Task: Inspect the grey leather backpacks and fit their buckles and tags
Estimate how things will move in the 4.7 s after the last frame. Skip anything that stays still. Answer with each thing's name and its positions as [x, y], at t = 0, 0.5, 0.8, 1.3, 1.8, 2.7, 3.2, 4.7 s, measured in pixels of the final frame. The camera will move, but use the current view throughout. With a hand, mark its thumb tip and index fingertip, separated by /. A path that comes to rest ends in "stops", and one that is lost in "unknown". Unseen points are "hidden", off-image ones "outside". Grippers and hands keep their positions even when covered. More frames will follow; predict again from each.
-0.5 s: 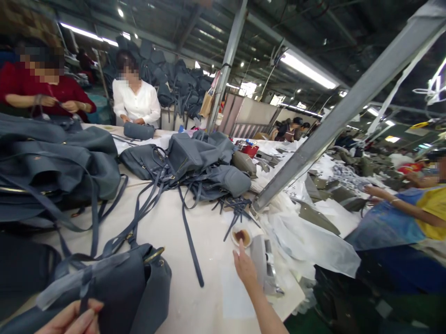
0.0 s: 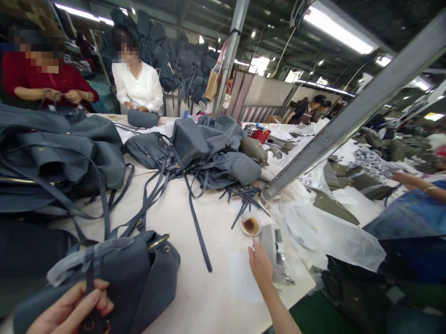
grey leather hang tag with strap: hidden [88, 330] [85, 333] outside outside outside outside outside
white tissue wrapping sheet: [242, 276] [240, 279] [238, 282] [237, 286] outside outside outside outside

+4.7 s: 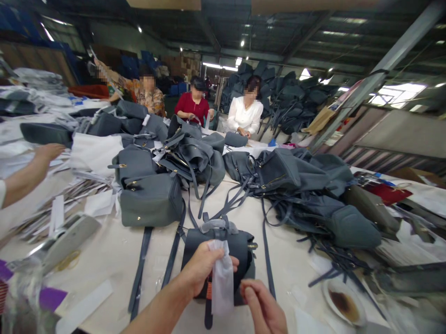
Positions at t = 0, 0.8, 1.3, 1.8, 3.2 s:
grey leather hang tag with strap: [222, 283] [217, 271] [211, 260] [217, 259] [217, 269]
white tissue wrapping sheet: [222, 280] [217, 269] [211, 257] [218, 258] [215, 278]
left hand: [230, 250]/[228, 251] [225, 261]/[224, 255] [208, 272]/[213, 271] [205, 271]/[220, 268] [225, 255]/[217, 260]
right hand: [244, 290]/[237, 286] [222, 245]/[223, 254] [218, 243]/[222, 246] [233, 239]/[221, 237] [225, 248]/[230, 243]

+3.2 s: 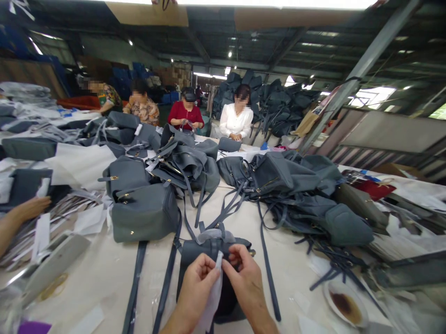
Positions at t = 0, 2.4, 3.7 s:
grey leather hang tag with strap: [215, 283] [214, 268] [213, 280]
white tissue wrapping sheet: [213, 292] [215, 264] [212, 284]
left hand: [222, 267]/[214, 273] [221, 254]/[215, 260] [217, 262]/[206, 271]
right hand: [222, 259]/[227, 253] [270, 300]/[274, 314] [213, 256]/[216, 255]

